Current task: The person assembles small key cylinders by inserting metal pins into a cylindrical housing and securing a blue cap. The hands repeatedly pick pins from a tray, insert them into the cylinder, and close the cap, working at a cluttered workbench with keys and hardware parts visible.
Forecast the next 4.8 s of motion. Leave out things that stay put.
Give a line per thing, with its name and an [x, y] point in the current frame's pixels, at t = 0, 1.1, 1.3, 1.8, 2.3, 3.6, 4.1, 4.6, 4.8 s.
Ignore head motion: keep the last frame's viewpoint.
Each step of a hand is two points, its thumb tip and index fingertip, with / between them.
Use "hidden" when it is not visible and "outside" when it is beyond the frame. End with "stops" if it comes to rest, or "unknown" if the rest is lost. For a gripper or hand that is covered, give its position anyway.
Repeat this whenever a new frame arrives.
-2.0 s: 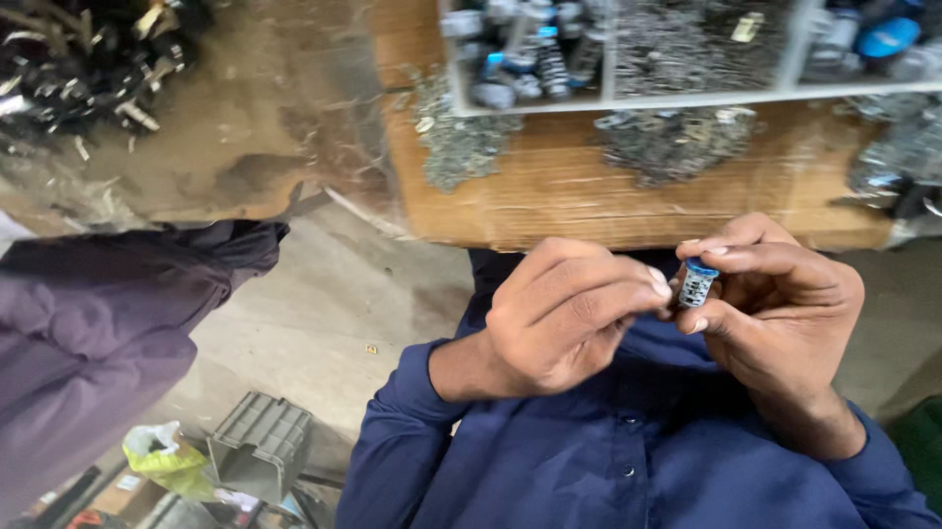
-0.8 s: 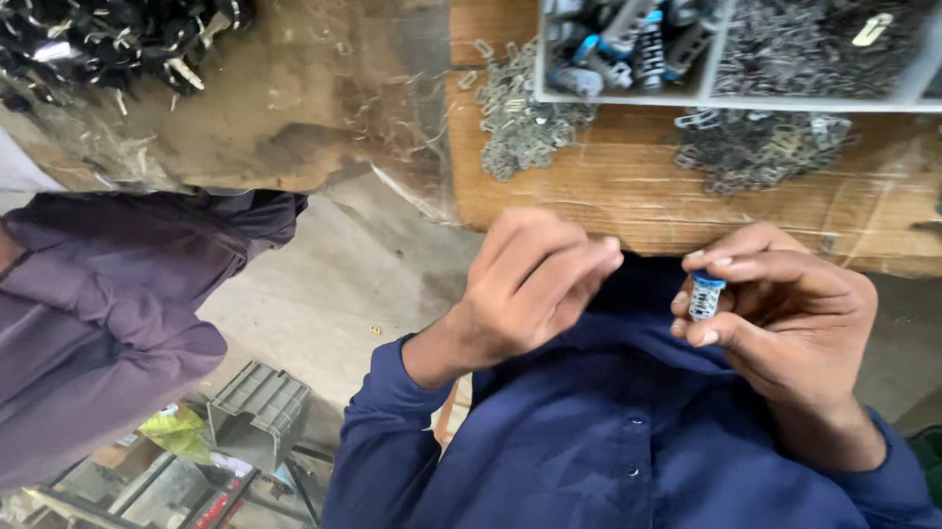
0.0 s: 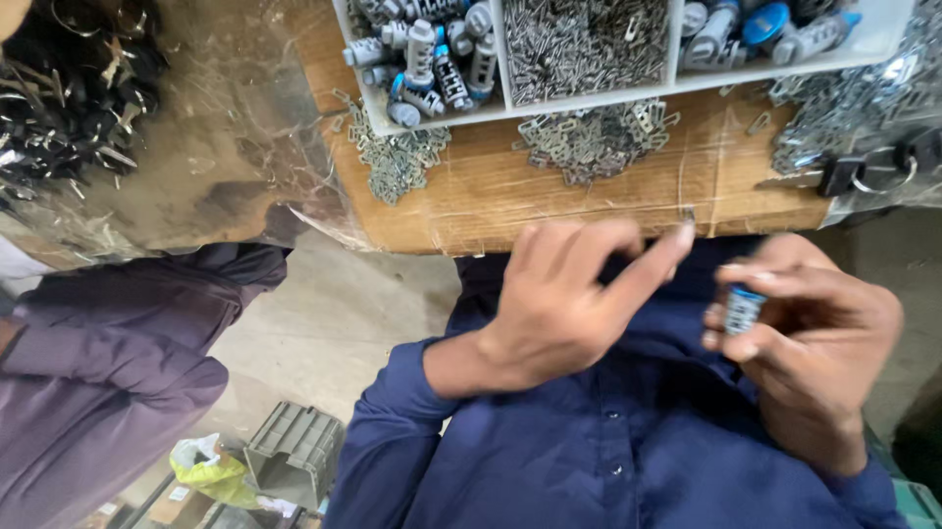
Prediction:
grey lock cylinder with blue cap: [742, 309] [652, 293] [665, 344] [787, 268] [609, 319] hidden hidden hidden hidden
pair of black-headed keys on a ring: [880, 168] [880, 168] [880, 168] [575, 270] [544, 328] hidden hidden hidden hidden
left hand: [647, 276]/[689, 229] [609, 340]/[629, 328] [657, 361]/[683, 308] [668, 315]/[662, 254] [593, 338]/[585, 316] outside outside outside outside
right hand: [720, 342]/[745, 284] [644, 319]/[655, 279] [671, 369]/[666, 324] [762, 283]/[767, 253] [621, 316]/[614, 296] outside outside outside outside

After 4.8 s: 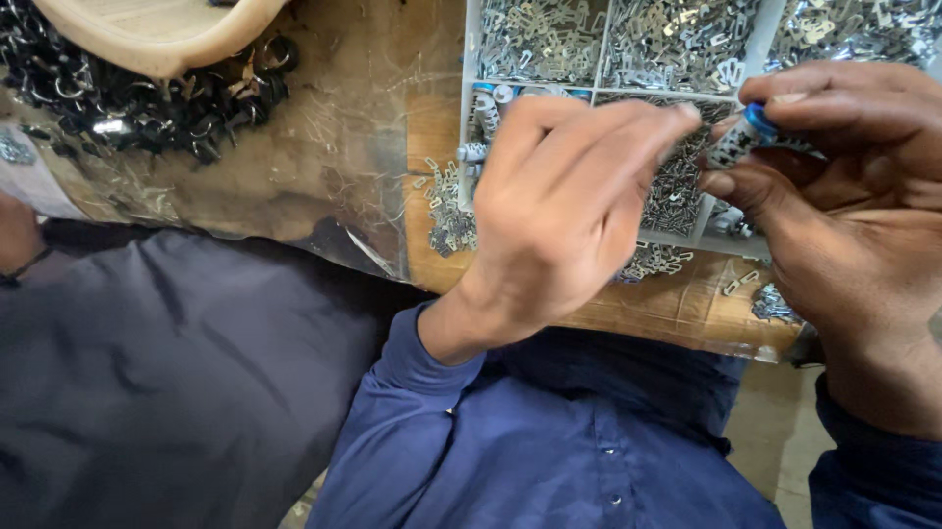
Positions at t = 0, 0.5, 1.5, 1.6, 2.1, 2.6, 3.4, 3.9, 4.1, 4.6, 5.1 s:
grey lock cylinder with blue cap: [740, 137] [730, 149] [730, 148] [728, 148] [705, 155] [738, 132] [724, 128] [726, 133] [730, 137] [711, 140] [718, 153]
left hand: [666, 151]/[680, 121] [697, 158]/[695, 140] [688, 160]/[682, 125] [690, 157]/[683, 133] [683, 169]/[675, 147] [681, 168]/[675, 146] [679, 158]/[674, 144] [684, 154]/[686, 136] [683, 162]/[681, 145] [659, 174]/[659, 138] [676, 154]/[667, 145]
right hand: [729, 171]/[797, 120] [712, 180]/[783, 134] [728, 171]/[788, 124] [722, 169]/[783, 125] [708, 184]/[737, 144] [732, 171]/[789, 114] [714, 162]/[775, 112] [720, 169]/[783, 117] [714, 171]/[783, 119] [696, 167]/[737, 117] [706, 184]/[750, 136]

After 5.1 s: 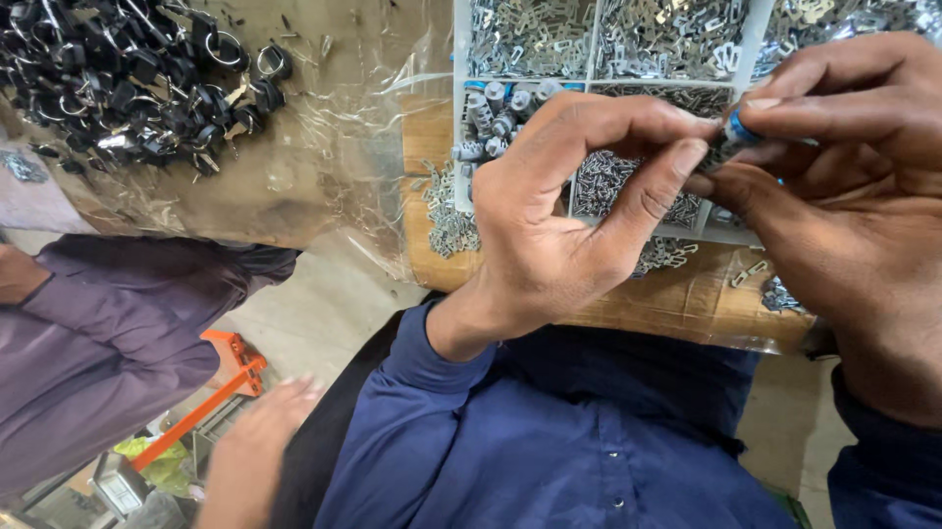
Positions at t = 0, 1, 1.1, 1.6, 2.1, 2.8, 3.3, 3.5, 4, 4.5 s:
grey lock cylinder with blue cap: [729, 140] [732, 123] [739, 121] [729, 152] [737, 133] [743, 128] [737, 145] [719, 201] outside [830, 408]
left hand: [682, 147]/[673, 138] [641, 158]/[665, 131] [656, 147]/[678, 122] [681, 166]/[651, 158] [647, 155]/[651, 121] [652, 158]/[657, 129] [679, 176]/[663, 159] [717, 216]/[697, 179] [876, 277]/outside [937, 263]/outside
right hand: [716, 172]/[764, 121] [707, 154]/[782, 106] [720, 149]/[789, 97] [702, 168]/[768, 126] [706, 158]/[773, 112] [723, 158]/[787, 106] [715, 167]/[784, 124] [694, 212]/[751, 180] [918, 369]/outside [806, 420]/[860, 406]

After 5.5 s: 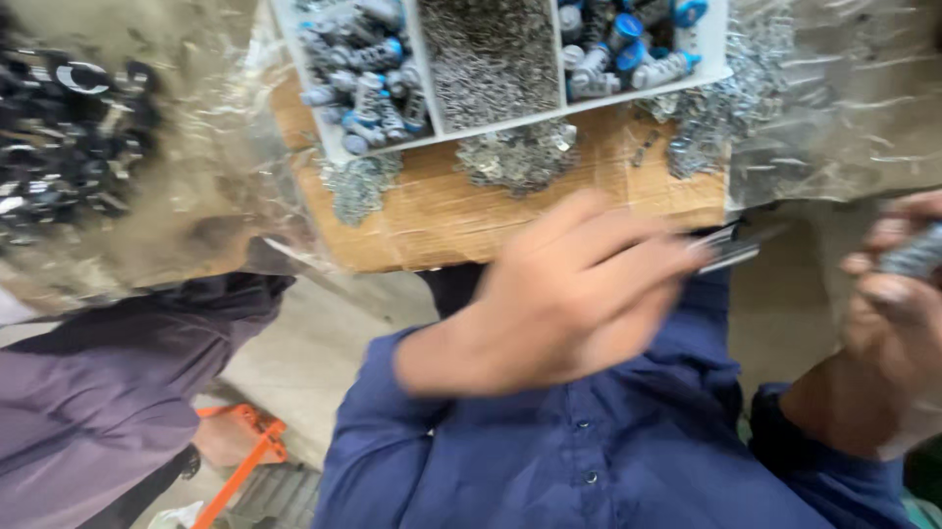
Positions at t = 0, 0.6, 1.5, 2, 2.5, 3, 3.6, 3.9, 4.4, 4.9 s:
grey lock cylinder with blue cap: [916, 256] [869, 160] [552, 315] [567, 302] [565, 290] [592, 270] [590, 278] [588, 279] [627, 296] [628, 281]
pair of black-headed keys on a ring: [717, 253] [736, 179] stops
left hand: [654, 282]/[677, 256] [575, 234]/[587, 202] [434, 251]/[374, 199] [455, 253]/[425, 200] [458, 261]/[455, 242] [482, 267]/[493, 252] [549, 276]/[543, 263] [562, 275]/[567, 260] [588, 281]/[591, 234] [554, 264]/[555, 252]
right hand: [852, 268]/[908, 215] [816, 201]/[897, 148] [549, 323]/[557, 289] [564, 315]/[569, 281] [565, 307]/[567, 276] [585, 295]/[600, 254] [589, 301]/[601, 255] [587, 299]/[598, 250] [617, 320]/[631, 270] [622, 300]/[637, 258]

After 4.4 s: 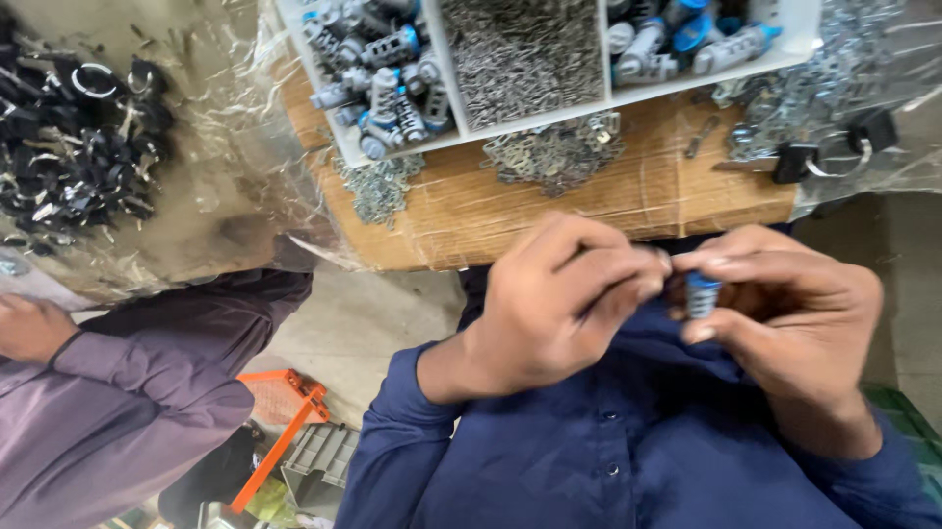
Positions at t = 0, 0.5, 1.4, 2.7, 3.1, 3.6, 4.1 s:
grey lock cylinder with blue cap: [701, 294] [702, 278] [739, 287] [646, 301] [649, 308] [629, 280] [604, 330]
left hand: [662, 284]/[668, 231] [620, 265]/[625, 254] [663, 233]/[668, 194] [551, 249]/[517, 195] [534, 277]/[546, 262] [589, 298]/[591, 298] [594, 338]/[595, 308]
right hand: [688, 320]/[706, 265] [695, 300]/[714, 252] [719, 309]/[751, 257] [638, 325]/[647, 274] [640, 332]/[650, 288] [626, 303]/[635, 250] [624, 336]/[621, 294]

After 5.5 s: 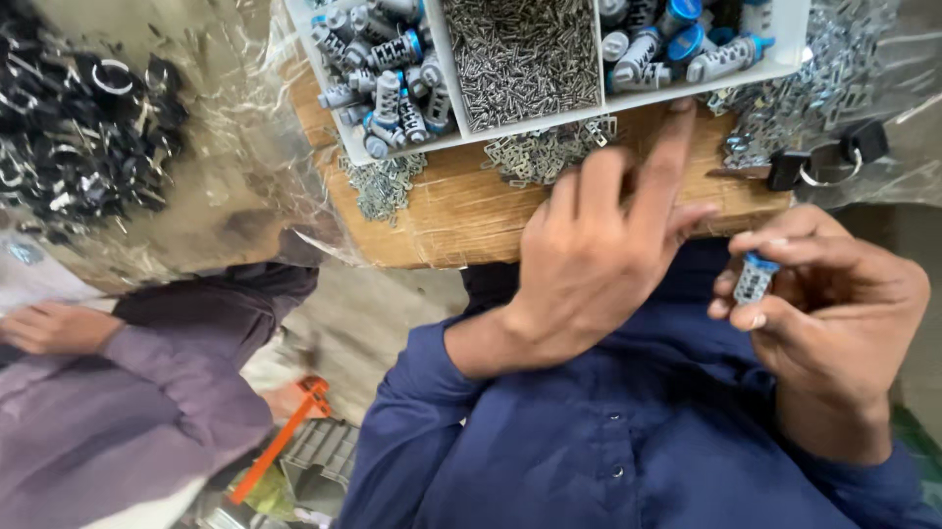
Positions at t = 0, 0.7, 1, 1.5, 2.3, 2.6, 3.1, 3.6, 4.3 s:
grey lock cylinder with blue cap: [754, 279] [748, 305] [698, 275] [725, 323] [618, 287] hidden hidden hidden hidden
pair of black-headed keys on a ring: [827, 159] [827, 159] [827, 159] [827, 159] [500, 289] [550, 422] hidden hidden hidden
left hand: [692, 208]/[676, 136] [645, 260]/[670, 235] [608, 290]/[624, 278] [684, 334]/[701, 282] [558, 291]/[529, 276] [531, 431]/[587, 433] [519, 30]/[510, 26] [572, 15]/outside outside
right hand: [734, 306]/[766, 248] [722, 320]/[760, 267] [690, 303]/[712, 247] [736, 350]/[727, 300] [639, 285]/[627, 268] [614, 384]/[606, 347] [746, 8]/outside outside [657, 22]/outside

